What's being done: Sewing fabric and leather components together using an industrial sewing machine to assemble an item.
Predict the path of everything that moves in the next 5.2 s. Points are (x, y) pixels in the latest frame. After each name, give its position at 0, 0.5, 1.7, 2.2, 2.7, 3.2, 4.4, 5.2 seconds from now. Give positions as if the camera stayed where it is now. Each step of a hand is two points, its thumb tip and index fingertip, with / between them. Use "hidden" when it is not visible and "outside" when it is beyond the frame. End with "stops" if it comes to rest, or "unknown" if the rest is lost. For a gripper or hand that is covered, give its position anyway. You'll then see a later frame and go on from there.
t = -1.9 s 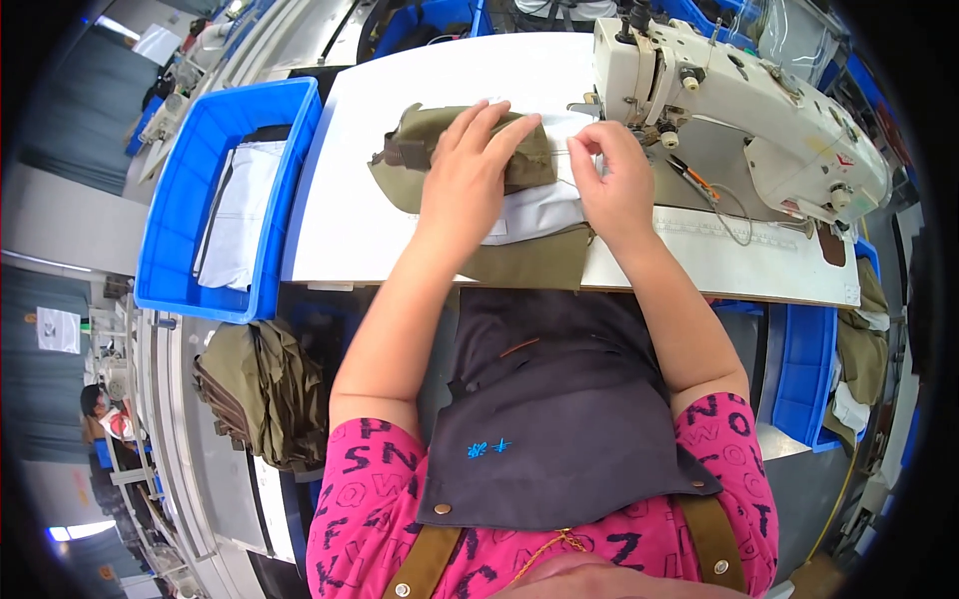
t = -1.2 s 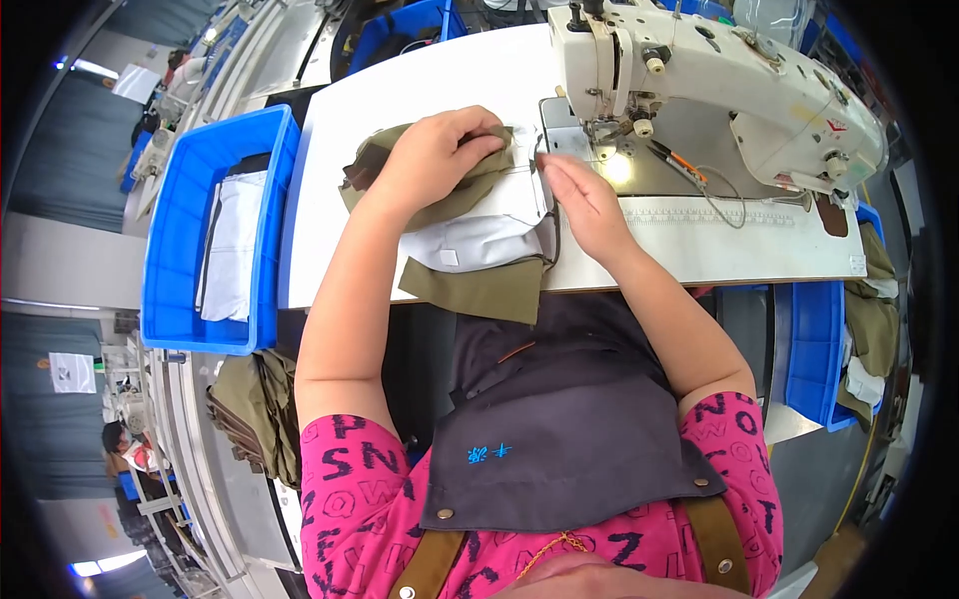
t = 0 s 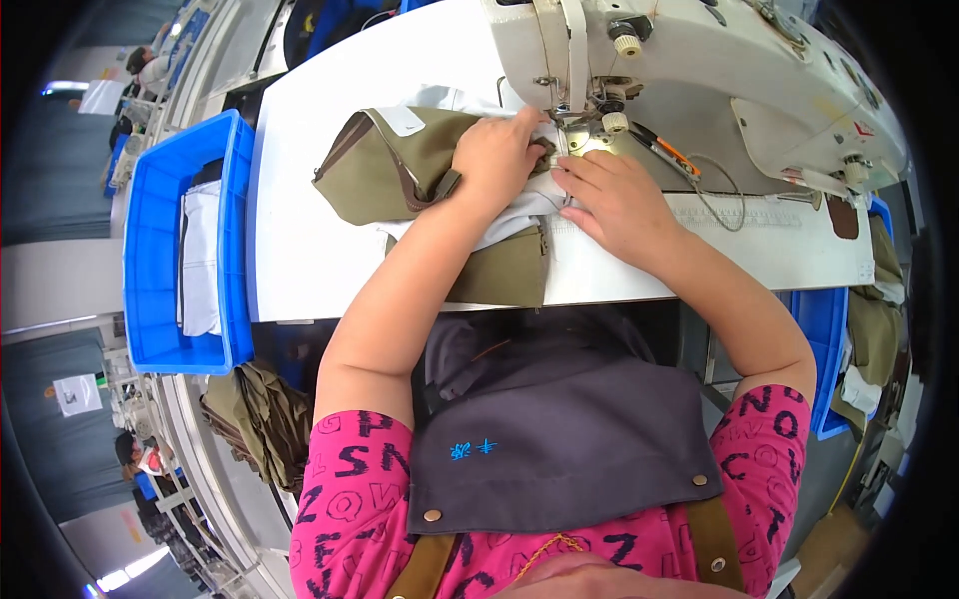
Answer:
olive fabric pouch with white lining: (439, 195) (435, 200) (436, 191) (434, 191) (442, 183) (444, 175) (446, 170) (446, 167)
left hand: (535, 151)/(533, 126) (523, 171)/(522, 149) (521, 167)/(547, 162) (529, 166)/(545, 161) (535, 138)/(543, 134) (537, 136)/(548, 132) (530, 119)/(542, 119) (536, 116)/(545, 111)
right hand: (568, 208)/(567, 182) (568, 214)/(560, 179) (571, 214)/(562, 185) (571, 212)/(563, 185) (571, 186)/(564, 158) (572, 183)/(568, 153) (577, 179)/(572, 145) (579, 174)/(576, 148)

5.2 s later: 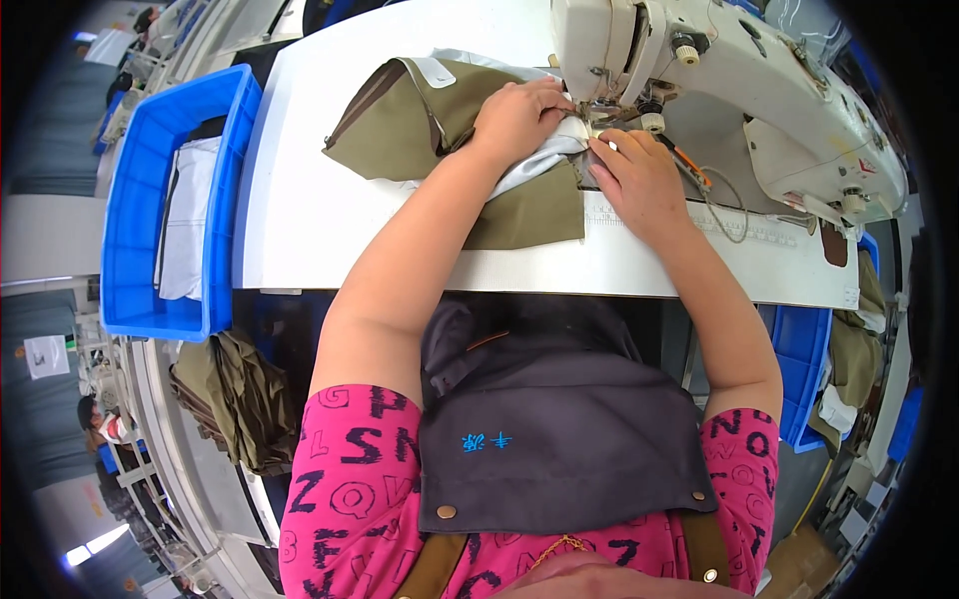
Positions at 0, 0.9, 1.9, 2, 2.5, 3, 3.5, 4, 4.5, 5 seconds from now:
olive fabric pouch with white lining: (462, 147) (455, 182) (460, 193) (461, 193) (459, 199) (433, 218) (488, 265) (859, 333) (859, 365) (859, 365)
orange-handled thread snips: (688, 165) (688, 165) (623, 147) (599, 134) (601, 137) (680, 192) stops
left hand: (558, 110)/(567, 107) (390, 166)/(437, 137) (499, 148)/(487, 102) (500, 149)/(486, 104) (498, 160)/(482, 113) (385, 158)/(362, 115) (451, 261)/(410, 213) (678, 375)/(725, 280) (575, 277)/(581, 197) (266, 187)/(245, 166)
right hand: (595, 171)/(596, 146) (595, 170)/(589, 146) (639, 171)/(640, 155) (615, 157)/(617, 145) (616, 159)/(619, 149) (572, 322)/(585, 319) (545, 312)/(543, 294) (882, 403)/(883, 381) (836, 310)/(850, 309) (599, 219)/(591, 208)

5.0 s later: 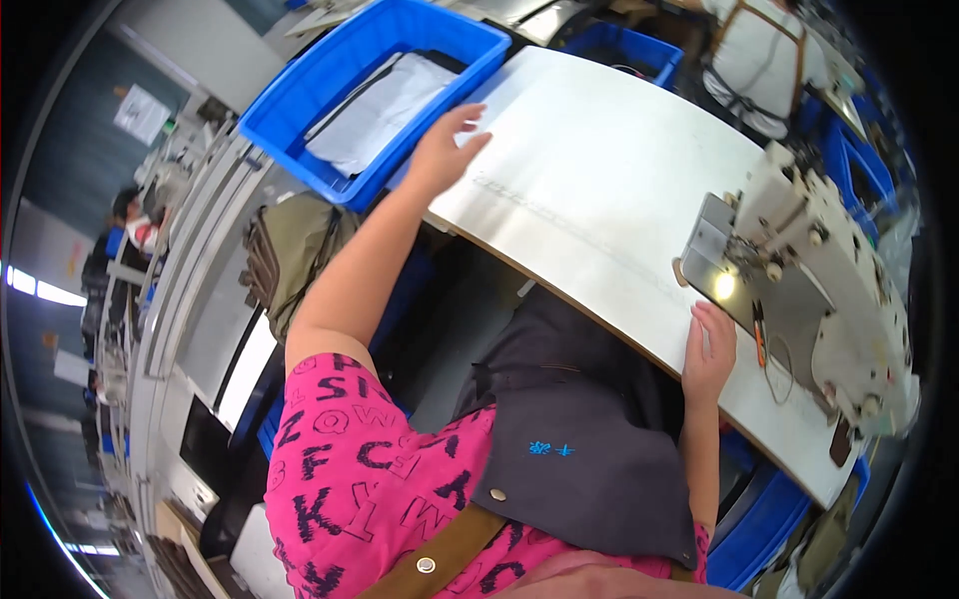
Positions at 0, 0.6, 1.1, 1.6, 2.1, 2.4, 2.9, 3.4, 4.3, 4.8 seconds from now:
olive fabric pouch with white lining: (378, 114) (382, 112) (497, 136) (605, 240) (609, 251) (611, 252) (612, 250) (616, 255) (590, 265) (579, 278)
left hand: (489, 138)/(481, 111) (358, 153)/(361, 150) (566, 163)/(560, 162) (667, 283)/(661, 280) (659, 272)/(662, 264) (664, 296)/(671, 277) (662, 307)/(675, 286) (663, 296)/(664, 284) (668, 271)/(666, 266) (627, 304)/(631, 290)
right hand: (699, 325)/(698, 313) (696, 326)/(695, 319) (685, 328)/(686, 319) (671, 314)/(681, 291) (660, 321)/(658, 317) (674, 314)/(666, 305) (667, 321)/(662, 306) (665, 333)/(669, 315) (685, 302)/(703, 312) (647, 325)/(660, 321)

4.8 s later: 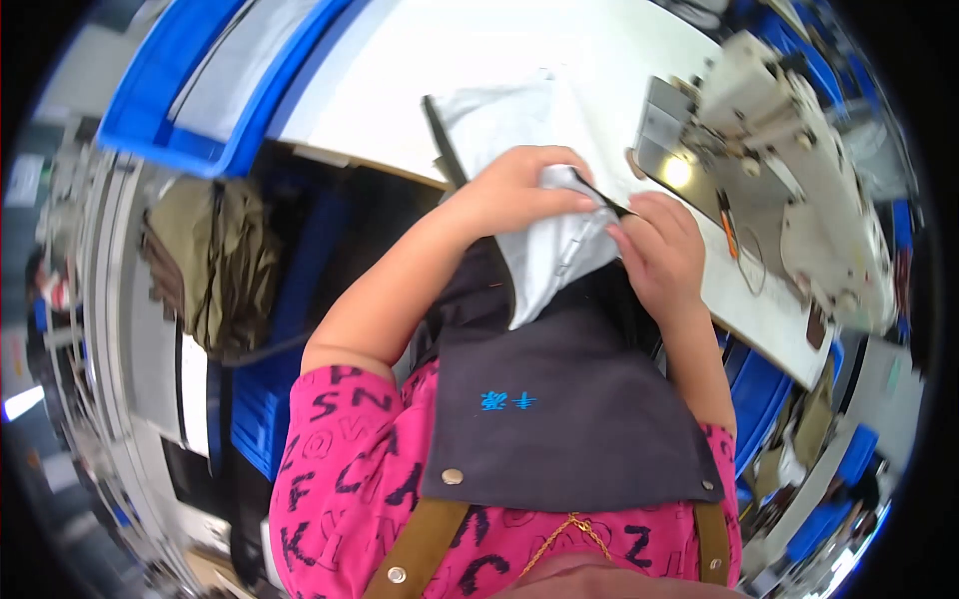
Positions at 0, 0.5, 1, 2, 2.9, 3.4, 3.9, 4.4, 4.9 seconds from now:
olive fabric pouch with white lining: (524, 187) (548, 200) (550, 198) (353, 155) (571, 173) (566, 161) (568, 163) (595, 161) (578, 138)
left hand: (588, 210)/(589, 193) (591, 201)/(589, 193) (571, 186)/(573, 180) (371, 13)/(372, 4) (659, 140)/(650, 135) (665, 138)/(651, 129) (665, 136)/(656, 130) (678, 146)/(674, 129) (648, 169)/(660, 156)
right hand: (614, 232)/(631, 228) (621, 235)/(640, 232) (623, 230)/(644, 234) (447, 136)/(437, 123) (655, 200)/(668, 171) (657, 194)/(669, 166) (662, 194)/(674, 167) (681, 189)/(680, 175) (683, 186)/(678, 176)

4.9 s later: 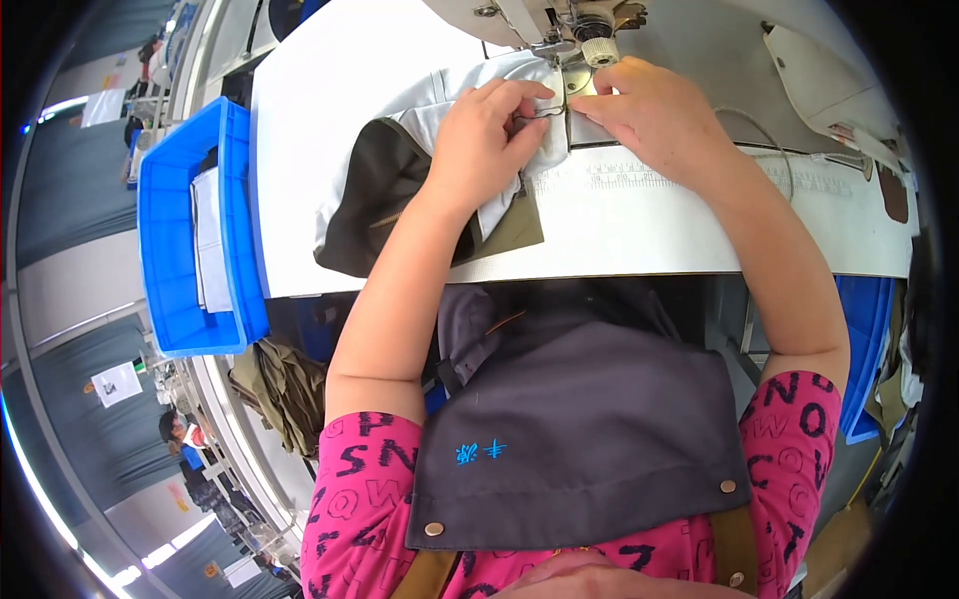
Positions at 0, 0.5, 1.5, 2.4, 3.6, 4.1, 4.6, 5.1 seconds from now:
olive fabric pouch with white lining: (437, 168) (439, 163) (442, 166) (442, 180) (430, 148) (429, 132) (429, 118) (429, 120)
left hand: (541, 128)/(544, 102) (523, 110)/(536, 91) (529, 140)/(538, 130) (543, 133)/(551, 104) (554, 134)/(558, 114) (545, 108)/(553, 92) (539, 82)/(548, 70) (538, 87)/(547, 76)
right hand: (600, 111)/(586, 104) (579, 145)/(561, 145) (586, 163)/(588, 160) (598, 157)/(579, 143) (606, 131)/(582, 117) (603, 118)/(580, 99) (606, 110)/(581, 91) (608, 114)/(583, 91)

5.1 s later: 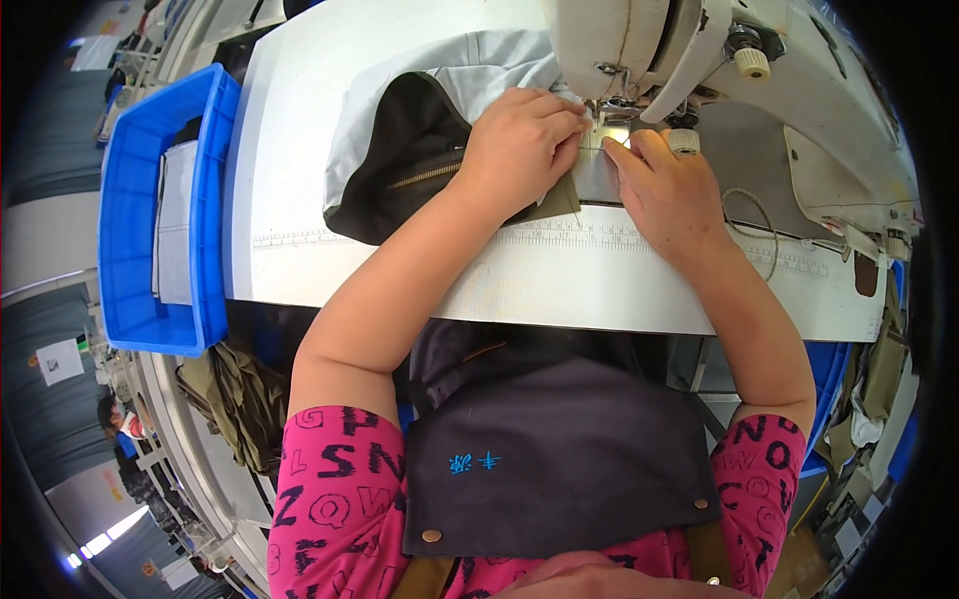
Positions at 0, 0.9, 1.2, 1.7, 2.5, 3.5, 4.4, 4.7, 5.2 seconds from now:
olive fabric pouch with white lining: (453, 139) (436, 205) (347, 200) (406, 173) (396, 264) (438, 293) (443, 330) (436, 333) (274, 379)
left hand: (573, 133)/(586, 124) (575, 221)/(582, 189) (474, 261)/(478, 247) (425, 160)/(382, 100) (422, 257)/(447, 224) (391, 235)/(399, 213) (390, 248)/(399, 239) (380, 257)/(388, 245) (222, 318)/(220, 311)
right hand: (631, 174)/(615, 148) (382, 228)/(361, 223) (285, 86)/(293, 79) (510, 284)/(503, 275) (379, 219)/(404, 176) (486, 290)/(527, 265) (509, 311)/(542, 321) (503, 309)/(524, 325) (326, 372)/(303, 370)

